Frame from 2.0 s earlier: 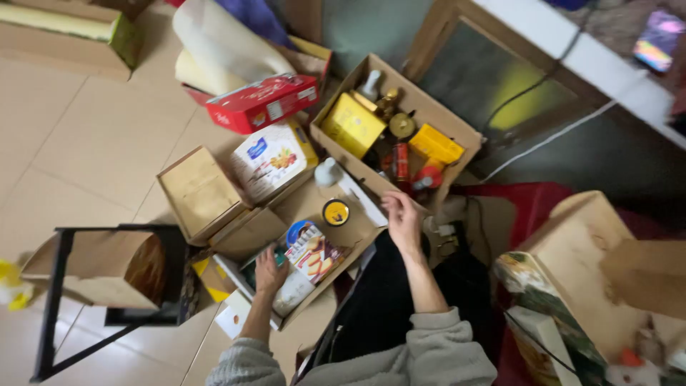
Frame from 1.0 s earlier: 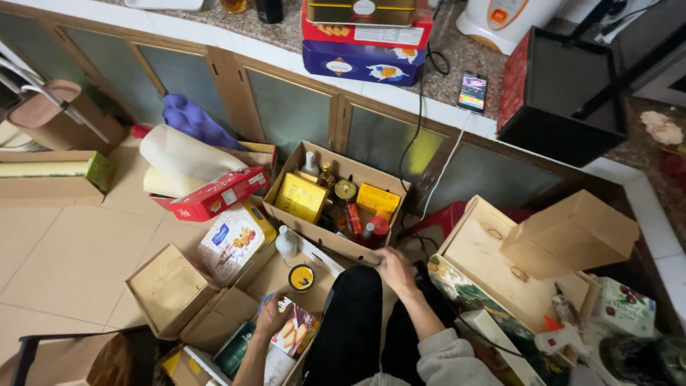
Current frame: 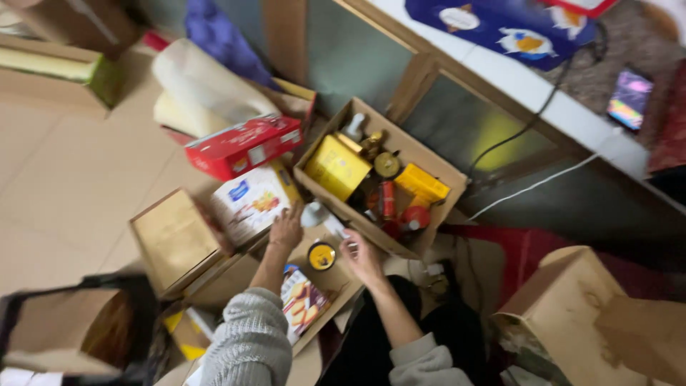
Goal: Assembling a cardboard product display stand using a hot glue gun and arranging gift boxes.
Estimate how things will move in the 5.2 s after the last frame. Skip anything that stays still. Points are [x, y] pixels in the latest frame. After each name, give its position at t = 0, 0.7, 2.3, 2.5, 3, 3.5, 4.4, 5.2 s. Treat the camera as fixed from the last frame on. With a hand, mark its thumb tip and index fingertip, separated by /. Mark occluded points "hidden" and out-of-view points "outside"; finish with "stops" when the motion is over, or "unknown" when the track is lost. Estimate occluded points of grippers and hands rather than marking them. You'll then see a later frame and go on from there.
gold and white cookie tin: outside outside outside [517, 53] [611, 251] outside outside outside
yellow and white biscuit box: [255, 202] [241, 205] [237, 221] stops
left hand: [299, 229]/[301, 204] [264, 241]/[265, 216] [327, 305]/[325, 294] [310, 285]/[309, 267] [460, 241]/[453, 208] outside [660, 299]/[636, 234] outside
right hand: [341, 247]/[344, 232] [336, 252]/[338, 234] [536, 29]/[515, 28] [532, 154]/[525, 136] outside outside outside outside

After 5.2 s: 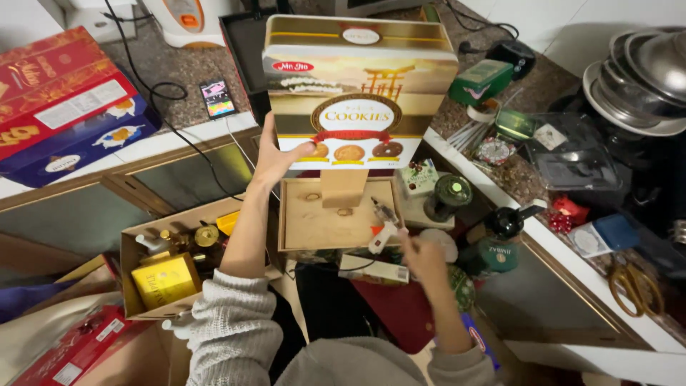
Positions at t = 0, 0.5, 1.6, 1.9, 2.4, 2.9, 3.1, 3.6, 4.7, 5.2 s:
gold and white cookie tin: [356, 94] [327, 95] [121, 242] [129, 250] [131, 253] [139, 251] [135, 253] [138, 256] [131, 257] [141, 248]
white hot glue gun: [387, 225] [384, 228] [373, 178] [371, 179] [381, 180] [386, 184] [390, 184] [398, 186] [411, 185] [403, 154]
left hand: [316, 155]/[285, 111] [300, 151]/[266, 127] [136, 314]/[154, 281] [149, 321]/[159, 288] [151, 323]/[163, 288] [151, 322]/[166, 285] [149, 323]/[162, 282] [153, 326]/[165, 288] [150, 327]/[162, 277] [158, 316]/[170, 282]
right hand: [402, 235]/[404, 256] [369, 240]/[375, 267] [368, 184]/[360, 204] [365, 186]/[362, 210] [377, 189]/[368, 206] [384, 190]/[366, 203] [388, 190]/[375, 208] [395, 192]/[376, 207] [402, 191]/[391, 217] [400, 159]/[390, 180]

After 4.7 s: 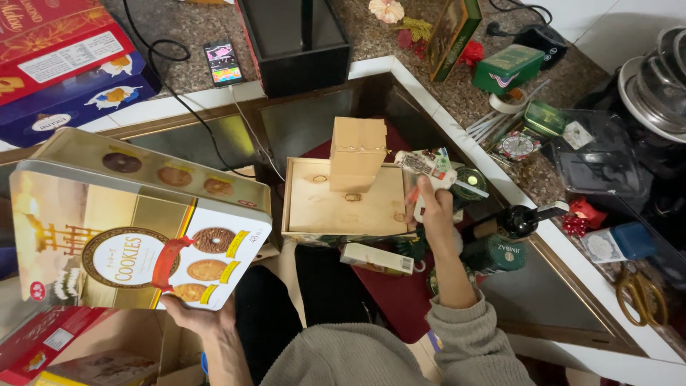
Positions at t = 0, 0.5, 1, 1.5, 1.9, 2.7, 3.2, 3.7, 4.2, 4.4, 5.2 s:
white hot glue gun: [431, 172] [424, 140] [428, 146] [430, 155] [409, 114] [395, 112] [403, 117] [416, 120] [409, 123] [386, 119] [383, 128]
left hand: [161, 296]/[172, 247] [167, 286]/[178, 253] [168, 286]/[180, 254] [166, 289]/[178, 257] [163, 290]/[174, 259] stops
right hand: [424, 178]/[409, 203] [423, 144]/[410, 165] [426, 150]/[409, 168] [427, 158]/[420, 183] [402, 129]/[392, 144] [390, 122]/[388, 136] [397, 123]/[405, 149] [415, 124]/[414, 151] [408, 130]/[399, 151] [383, 127]/[383, 151] [378, 138]/[382, 164]

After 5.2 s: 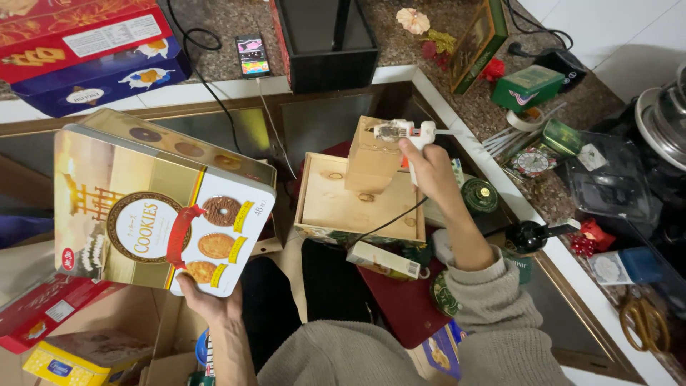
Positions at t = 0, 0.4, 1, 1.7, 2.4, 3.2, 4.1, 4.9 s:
gold and white cookie tin: [161, 206] [159, 207] [166, 204] [199, 140] [419, 76] [406, 76] [402, 81] [403, 81]
white hot glue gun: [409, 134] [419, 128] [413, 143] [407, 219] stops
left hand: [177, 275]/[188, 245] [177, 275]/[186, 246] [178, 273]/[190, 244] [202, 215]/[219, 200] [355, 118]/[335, 61] [346, 134]/[319, 118] [368, 164]/[347, 133] [370, 158]/[343, 132]
right hand: [403, 143]/[404, 169] [414, 140]/[410, 148] [406, 154]/[410, 180] [422, 225]/[424, 240] [413, 145]/[442, 119] [441, 147]/[430, 138] [428, 153]/[420, 138] [426, 153]/[425, 138]

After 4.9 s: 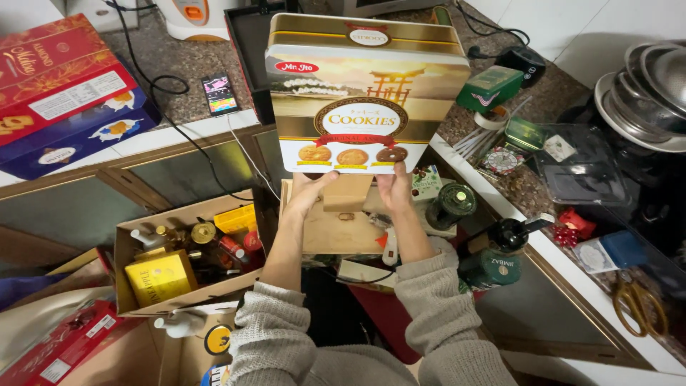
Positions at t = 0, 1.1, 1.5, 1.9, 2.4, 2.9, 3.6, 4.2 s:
gold and white cookie tin: [362, 96] [353, 99] [350, 100] [350, 100] [353, 102] [361, 100] [359, 113] [359, 113]
white hot glue gun: [387, 236] [387, 236] [387, 236] [387, 236] [387, 236] [387, 236] [388, 241] [439, 317]
green and white Franzzi box: [367, 273] [367, 273] [367, 273] [367, 273] [367, 273] [367, 273] [367, 279] [393, 279]
left hand: [343, 177]/[315, 154] [320, 166]/[291, 150] [316, 166]/[289, 148] [314, 167]/[292, 148] [316, 170]/[294, 150] [321, 170]/[302, 154] [357, 289]/[369, 276] [371, 287]/[381, 266]
right hand: [399, 163]/[396, 147] [399, 160]/[398, 149] [385, 164]/[391, 146] [383, 165]/[392, 145] [387, 164]/[395, 141] [391, 168]/[404, 149] [374, 251]/[373, 242] [420, 334]/[425, 331]

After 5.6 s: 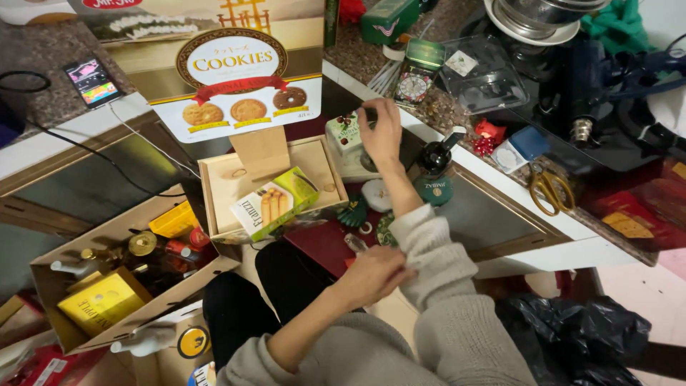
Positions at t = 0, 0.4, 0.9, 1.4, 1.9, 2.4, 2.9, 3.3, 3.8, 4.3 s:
small cherry-print box: [344, 133] [344, 133] [344, 133] [344, 133] [344, 133] [344, 133] [344, 133] [344, 133] [344, 133] [335, 122]
left hand: [411, 276]/[399, 272] [407, 366]/[413, 362] [150, 143]/[158, 151] [107, 192]/[131, 200] [264, 271]/[260, 261] [260, 253]/[253, 231] [249, 228]/[246, 202] [255, 250]/[235, 223] [241, 268]/[219, 243] [250, 260]/[226, 235]
right hand: [358, 111]/[363, 107] [396, 66]/[386, 83] [196, 351]/[215, 340] [311, 203]/[322, 186] [368, 148]/[388, 119] [297, 124]/[308, 103] [362, 131]/[365, 121] [363, 165]/[390, 162] [359, 165]/[370, 117] [345, 145]/[340, 109]

